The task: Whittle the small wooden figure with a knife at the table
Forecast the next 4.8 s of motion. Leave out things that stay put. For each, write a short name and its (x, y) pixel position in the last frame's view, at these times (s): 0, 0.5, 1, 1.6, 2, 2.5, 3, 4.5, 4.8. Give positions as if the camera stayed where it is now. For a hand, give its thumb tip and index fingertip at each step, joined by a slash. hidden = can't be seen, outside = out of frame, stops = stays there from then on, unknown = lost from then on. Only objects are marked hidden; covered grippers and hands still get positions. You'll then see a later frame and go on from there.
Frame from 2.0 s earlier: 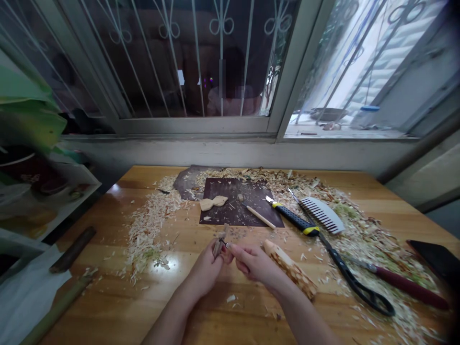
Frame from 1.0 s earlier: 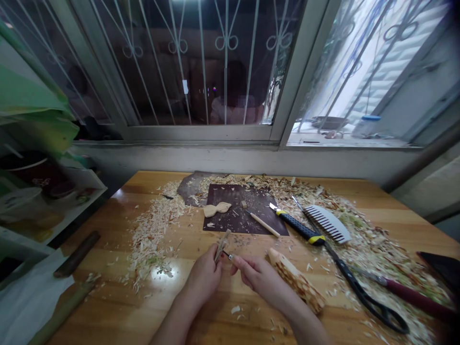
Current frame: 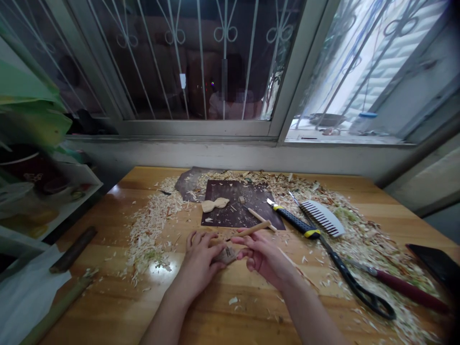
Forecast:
small wooden-handled chisel: (252, 230) (241, 239) (234, 235) (230, 234) (230, 235) (222, 232) (220, 233) (225, 233) (225, 232)
rough-carved wooden log: (295, 269) (295, 269) (295, 269) (295, 269) (295, 269) (295, 269) (289, 272) (259, 189) (258, 181)
left hand: (223, 264)/(229, 245) (222, 262)/(227, 247) (221, 264)/(230, 247) (221, 263)/(229, 247) (229, 242)/(230, 232) (229, 241)/(228, 237) (227, 240)/(228, 239) (229, 242)/(232, 245) (229, 242)/(232, 245)
right hand: (244, 240)/(240, 233) (235, 237)/(236, 249) (227, 232)/(232, 246) (223, 235)/(226, 242) (222, 237)/(227, 240) (243, 240)/(246, 232) (281, 272)/(283, 253) (233, 215)/(227, 192) (230, 213)/(225, 188)

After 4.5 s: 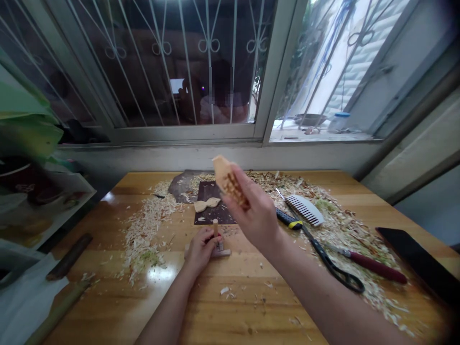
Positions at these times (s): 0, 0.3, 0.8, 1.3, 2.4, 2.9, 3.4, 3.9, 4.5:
small flat wooden figure: (216, 249) (217, 249) (217, 254) (218, 249) (217, 239) (212, 238) (207, 238) (208, 235) (209, 230)
rough-carved wooden log: (231, 186) (229, 179) (209, 219) (223, 180) (243, 231) (247, 230) stops
left hand: (219, 238)/(222, 241) (219, 238)/(222, 241) (217, 238)/(221, 240) (217, 238)/(220, 240) (215, 235)/(219, 235) (214, 233)/(217, 226) (211, 242)/(207, 217) (207, 240)/(206, 241) (207, 235)/(208, 231)
right hand: (218, 211)/(212, 191) (215, 209)/(210, 188) (207, 221)/(202, 197) (209, 210)/(205, 187) (242, 238)/(236, 221) (219, 235)/(208, 229) (214, 244)/(217, 238) (216, 239)/(214, 245) (217, 238)/(213, 240)

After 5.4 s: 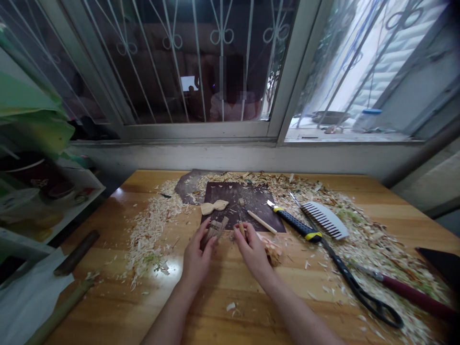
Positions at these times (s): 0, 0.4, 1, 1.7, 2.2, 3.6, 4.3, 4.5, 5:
small flat wooden figure: (213, 232) (215, 234) (218, 240) (221, 239) (222, 243) (219, 245) (206, 230) (207, 229) (210, 234)
small wooden-handled chisel: (242, 230) (240, 231) (237, 238) (236, 241) (237, 243) (234, 249) (226, 245) (228, 263) (228, 263)
black and yellow utility knife: (295, 222) (295, 222) (295, 222) (295, 222) (295, 222) (295, 222) (295, 222) (295, 222) (286, 216)
left hand: (213, 237)/(210, 223) (215, 239)/(211, 227) (215, 234)/(209, 227) (208, 231)/(210, 226) (207, 232)/(209, 228) (215, 235)/(219, 230) stops
right hand: (236, 231)/(235, 231) (234, 232)/(233, 232) (224, 240)/(224, 230) (223, 246)/(223, 237) (224, 248)/(220, 240) (219, 249)/(219, 243) (233, 244)/(233, 240) (251, 226)/(252, 223) (285, 219)/(289, 214)

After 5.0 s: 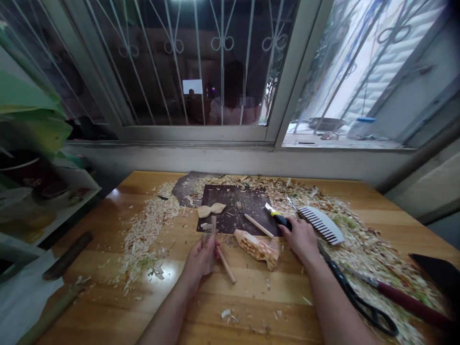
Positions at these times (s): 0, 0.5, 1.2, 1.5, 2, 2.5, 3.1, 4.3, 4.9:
small flat wooden figure: (206, 238) (209, 244) (221, 255) (207, 241) (206, 241) (207, 241) (212, 241) stops
black and yellow utility knife: (282, 220) (239, 242) (235, 242) (233, 244) (226, 250) stops
right hand: (282, 223)/(286, 219) (231, 234)/(229, 233) (225, 238)/(229, 236) (226, 245)/(228, 248) (229, 256)/(230, 255) (232, 257)/(230, 256) (231, 253)/(229, 254) (233, 251)/(233, 253) (230, 254)/(231, 256)

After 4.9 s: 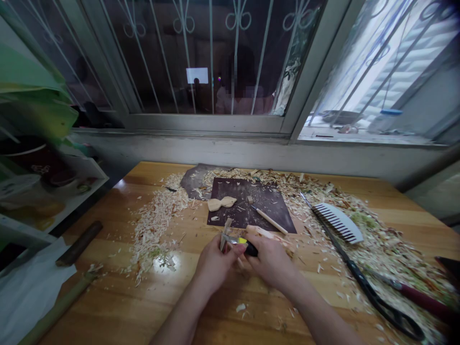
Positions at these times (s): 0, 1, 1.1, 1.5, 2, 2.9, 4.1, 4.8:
small flat wooden figure: (225, 238) (225, 239) (226, 240) (226, 239) (227, 257) (209, 242) (242, 250) (244, 259)
small wooden-handled chisel: (240, 264) (240, 264) (240, 264) (240, 264) (240, 264) (240, 264) (282, 224) (265, 233)
black and yellow utility knife: (249, 247) (248, 250) (248, 251) (247, 247) (254, 244) (295, 219) (310, 231) (310, 231)
left hand: (240, 244)/(233, 247) (241, 246)/(232, 250) (241, 247)/(231, 250) (242, 242)/(233, 249) (231, 248)/(236, 256) (210, 222)/(217, 229) (241, 257)/(243, 243) (245, 268)/(248, 249)
right hand: (246, 250)/(246, 252) (246, 254)/(245, 256) (247, 254)/(246, 256) (245, 250)/(246, 251) (247, 246)/(242, 248) (294, 225)/(296, 218) (275, 230)/(268, 223) (253, 231)/(262, 243)

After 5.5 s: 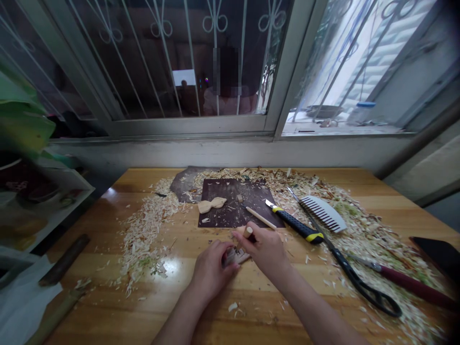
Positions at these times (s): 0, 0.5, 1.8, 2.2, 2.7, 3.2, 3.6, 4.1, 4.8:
small wooden-handled chisel: (247, 235) (242, 236) (239, 236) (237, 234) (237, 235) (237, 236) (239, 239) (237, 238) (239, 235)
rough-carved wooden log: (258, 238) (258, 238) (266, 245) (321, 184) (260, 241) (296, 186) (290, 206) (274, 213) (278, 214)
left hand: (236, 267)/(236, 248) (236, 262)/(241, 246) (242, 245)/(246, 245) (241, 245)/(244, 246) (239, 244)/(243, 250) (239, 246)/(244, 249) (239, 246)/(243, 249) (241, 246)/(243, 248) (242, 247)/(244, 242)
right hand: (235, 231)/(246, 242) (234, 232)/(240, 243) (261, 249)/(256, 226) (285, 205)/(292, 172) (239, 231)/(233, 199) (245, 216)/(243, 181) (245, 220)/(246, 183) (243, 222)/(240, 188) (252, 223)/(256, 191)

